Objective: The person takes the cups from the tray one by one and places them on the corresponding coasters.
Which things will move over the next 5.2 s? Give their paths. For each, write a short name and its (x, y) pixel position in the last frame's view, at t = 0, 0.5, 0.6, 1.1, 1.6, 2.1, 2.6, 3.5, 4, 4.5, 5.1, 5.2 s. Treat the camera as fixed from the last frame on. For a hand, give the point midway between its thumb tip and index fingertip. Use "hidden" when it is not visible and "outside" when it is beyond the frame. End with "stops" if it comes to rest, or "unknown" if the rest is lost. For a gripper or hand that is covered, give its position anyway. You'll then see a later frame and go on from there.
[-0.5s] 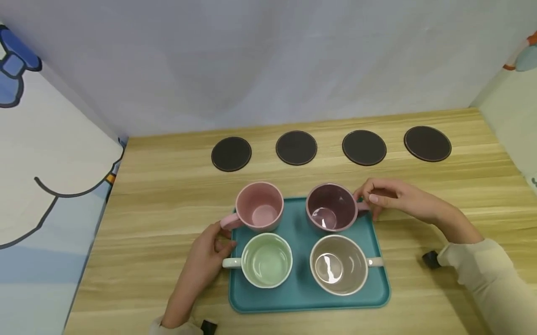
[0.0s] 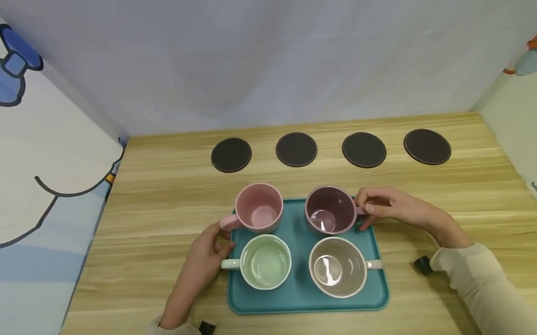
dark mauve mug: (331, 211) (330, 210) (331, 211) (331, 211) (330, 212) (334, 209) (344, 181) (391, 141) (423, 131) (443, 130) stops
right hand: (355, 209) (354, 214) (354, 214) (354, 214) (355, 214) (357, 208) (366, 192) (405, 166) (430, 157) (449, 155) (454, 155) (455, 156)

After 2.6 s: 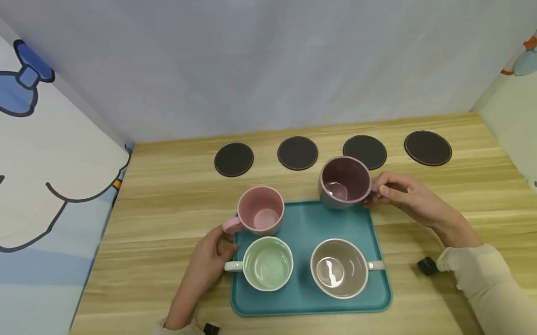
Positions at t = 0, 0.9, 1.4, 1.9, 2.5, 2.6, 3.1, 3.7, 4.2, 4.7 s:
dark mauve mug: (345, 182) (390, 143) (420, 132) (440, 131) stops
right hand: (367, 193) (404, 167) (429, 157) (447, 155) (453, 156) (454, 156) (453, 156) (447, 162) (444, 168) (417, 184)

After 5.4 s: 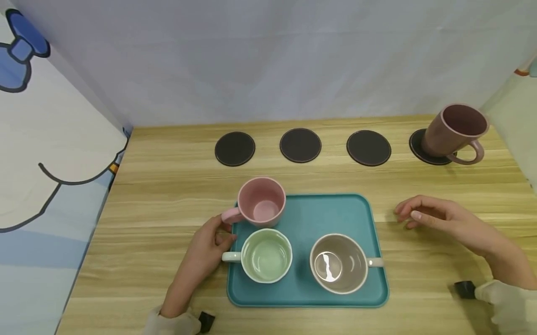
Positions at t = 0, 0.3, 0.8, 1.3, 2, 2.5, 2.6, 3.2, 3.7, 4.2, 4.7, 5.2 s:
beige mug: (339, 263) (339, 263) (339, 263) (339, 263) (338, 263) (338, 264) (338, 264) (345, 280) (347, 260) (352, 212) (361, 174) (372, 141)
right hand: (396, 211) (391, 221) (380, 232) (373, 250) (362, 264) (365, 264) (366, 264) (370, 261) (371, 245) (376, 215) (387, 185) (390, 166)

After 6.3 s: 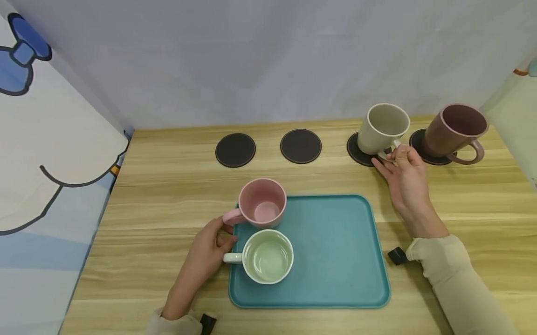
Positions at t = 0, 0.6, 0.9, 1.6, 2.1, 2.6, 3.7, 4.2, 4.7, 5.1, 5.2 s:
left hand: (235, 226) (235, 226) (234, 226) (235, 225) (235, 225) (235, 226) (235, 226) (232, 218) (237, 213) (238, 225) (237, 228)
right hand: (387, 153) (384, 154) (383, 154) (380, 152) (381, 154) (379, 155) (357, 188) (355, 196) stops

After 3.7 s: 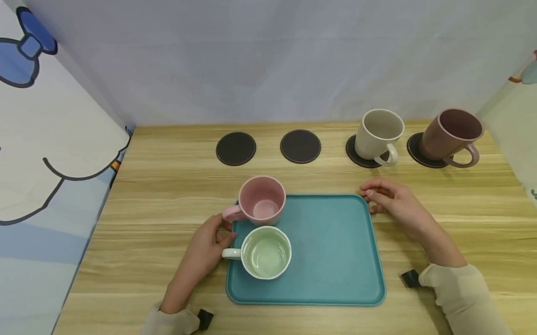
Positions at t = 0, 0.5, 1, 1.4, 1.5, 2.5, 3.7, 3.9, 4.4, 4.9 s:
pink mug: (262, 200) (262, 200) (261, 200) (258, 203) (258, 204) (267, 196) (273, 129) (274, 125) (288, 122) (297, 123)
left hand: (234, 223) (232, 215) (236, 210) (237, 222) (236, 225) (238, 205) (251, 145) (253, 141) (271, 136) (286, 137)

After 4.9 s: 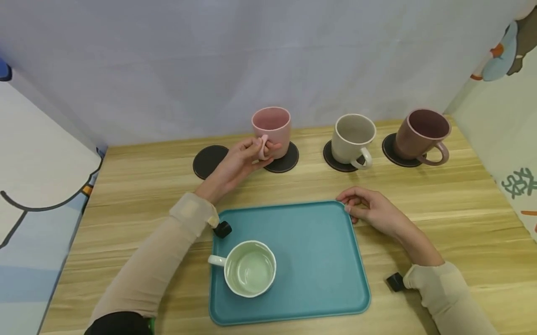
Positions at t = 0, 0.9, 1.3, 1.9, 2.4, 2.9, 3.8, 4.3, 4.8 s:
left hand: (262, 147) (269, 153) (270, 161) (274, 160) (275, 158) (276, 157) (279, 159) (273, 161) (254, 188)

